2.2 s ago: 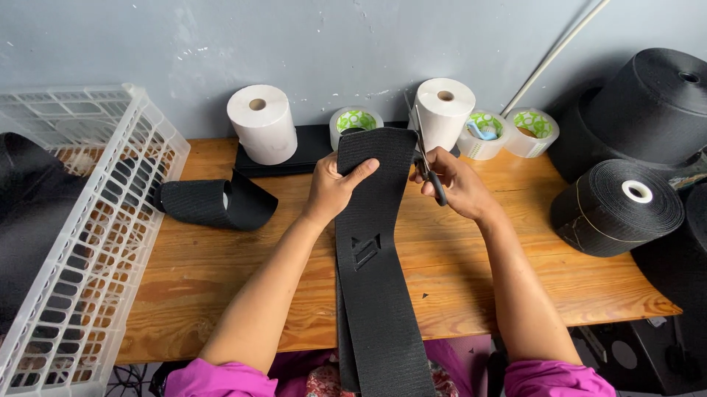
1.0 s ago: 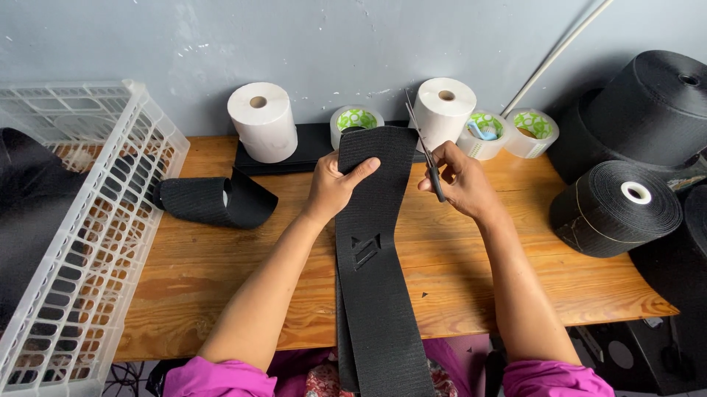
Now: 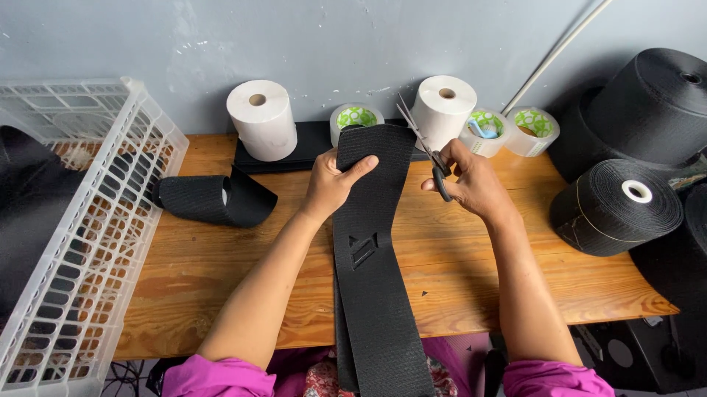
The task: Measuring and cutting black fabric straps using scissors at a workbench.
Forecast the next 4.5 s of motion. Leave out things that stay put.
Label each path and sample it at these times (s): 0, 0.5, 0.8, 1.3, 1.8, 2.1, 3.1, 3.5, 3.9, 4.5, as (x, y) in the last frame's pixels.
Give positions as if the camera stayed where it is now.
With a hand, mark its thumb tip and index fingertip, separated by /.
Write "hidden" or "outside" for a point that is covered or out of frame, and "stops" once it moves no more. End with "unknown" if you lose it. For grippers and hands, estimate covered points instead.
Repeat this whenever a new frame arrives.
black-handled scissors: (429, 152) (433, 152) (433, 152) (437, 155) (467, 146) (475, 132) (454, 155) (434, 156) (422, 150) (419, 152)
black strap with logo cutout: (368, 257) (366, 257) (365, 257) (365, 258) (364, 260) (362, 261) (360, 261) (358, 262) (355, 263) (353, 264)
plain black fabric strap: (341, 331) (340, 331) (340, 331) (340, 331) (338, 332) (337, 333) (335, 333) (334, 337) stops
left hand: (373, 160)/(372, 159) (374, 160)/(370, 166) (377, 160)/(372, 168) (376, 158)/(371, 166) (377, 163)/(374, 165) (385, 165)/(382, 168) (387, 164)/(376, 175) (388, 171)/(386, 167) (389, 175)/(386, 172) (390, 178)/(393, 167)
right hand: (422, 185)/(442, 170) (428, 187)/(451, 168) (429, 186)/(451, 168) (430, 189)/(453, 171) (450, 182)/(468, 158) (433, 158)/(454, 133) (446, 183)/(467, 152) (456, 183)/(470, 144) (455, 169)/(462, 133) (456, 165)/(455, 130)

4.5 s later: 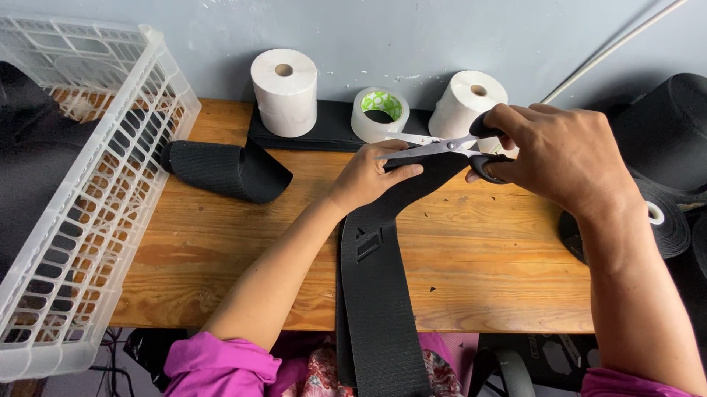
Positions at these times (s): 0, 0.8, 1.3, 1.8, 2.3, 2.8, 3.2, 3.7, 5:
black-handled scissors: (454, 146) (455, 150) (455, 152) (456, 152) (457, 153) (459, 153) (462, 152) (465, 143) (496, 218)
black strap with logo cutout: (371, 251) (369, 253) (368, 254) (367, 255) (366, 256) (365, 256) (364, 256) (364, 255) (393, 224)
plain black fabric strap: (342, 326) (341, 329) (340, 330) (341, 332) (340, 333) (339, 334) (339, 334) (338, 334) (358, 323)
left hand: (421, 169)/(424, 157) (420, 172)/(422, 160) (420, 173)/(422, 161) (420, 174)/(422, 163) (419, 175)/(426, 158) (419, 174)/(426, 158) (419, 173)/(426, 159) (420, 171)/(404, 173) (367, 103)/(361, 93)
right hand: (490, 163)/(496, 128) (491, 164)/(505, 132) (493, 163)/(506, 136) (491, 165)/(506, 135) (494, 169)/(508, 138) (501, 165)/(512, 139) (500, 163)/(514, 138) (510, 150)/(526, 128) (509, 224)/(518, 216)

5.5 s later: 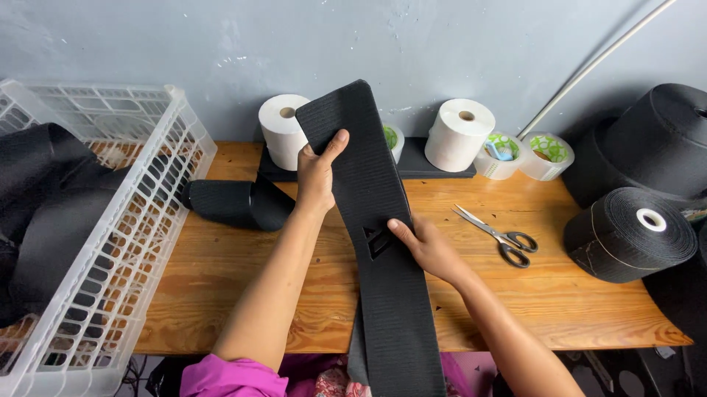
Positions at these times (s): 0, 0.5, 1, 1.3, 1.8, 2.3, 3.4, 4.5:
black strap with logo cutout: (384, 236) (377, 224) (373, 207) (370, 225) (383, 230) (392, 231) (412, 212) (419, 215)
plain black fabric strap: (358, 342) (399, 112) (402, 101) (408, 183) (446, 173) (467, 155) (13, 156) hidden
small roll of black fabric: (237, 204) (237, 204) (237, 204) (237, 204) (237, 204) (237, 204) (237, 204) (260, 218)
left hand: (345, 123)/(340, 120) (351, 130)/(340, 115) (313, 122)/(309, 107) (312, 130)/(315, 120) (358, 137)/(355, 132) (389, 202)/(392, 157) outside (242, 216)/(259, 196)
right hand: (388, 221)/(385, 217) (386, 204)/(388, 199) (409, 170)/(399, 154) (408, 178)/(443, 150) (426, 192)/(419, 213) (411, 188)/(414, 209) (445, 171)/(438, 161) (461, 165)/(456, 160)

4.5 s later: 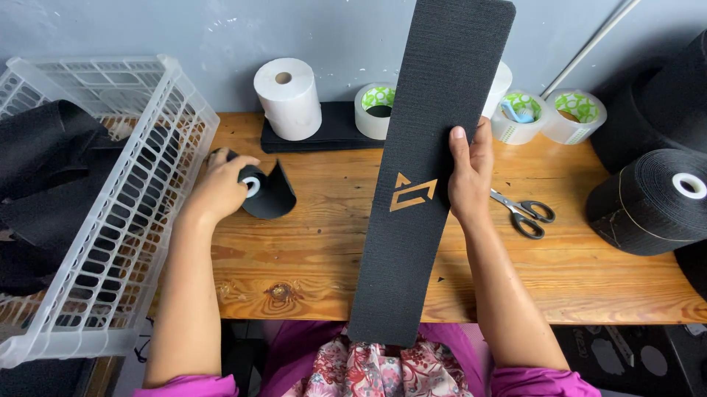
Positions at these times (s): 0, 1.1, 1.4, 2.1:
black strap with logo cutout: (418, 182) (394, 230) stops
small roll of black fabric: (257, 189) (331, 199) (320, 227) (318, 227)
left hand: (240, 187)/(257, 167) (336, 188)/(327, 180) (348, 200)/(344, 206) (334, 207)/(316, 162)
right hand: (463, 126)/(458, 120) (389, 176)/(394, 170) (380, 181)/(375, 171) (378, 177)/(372, 164)

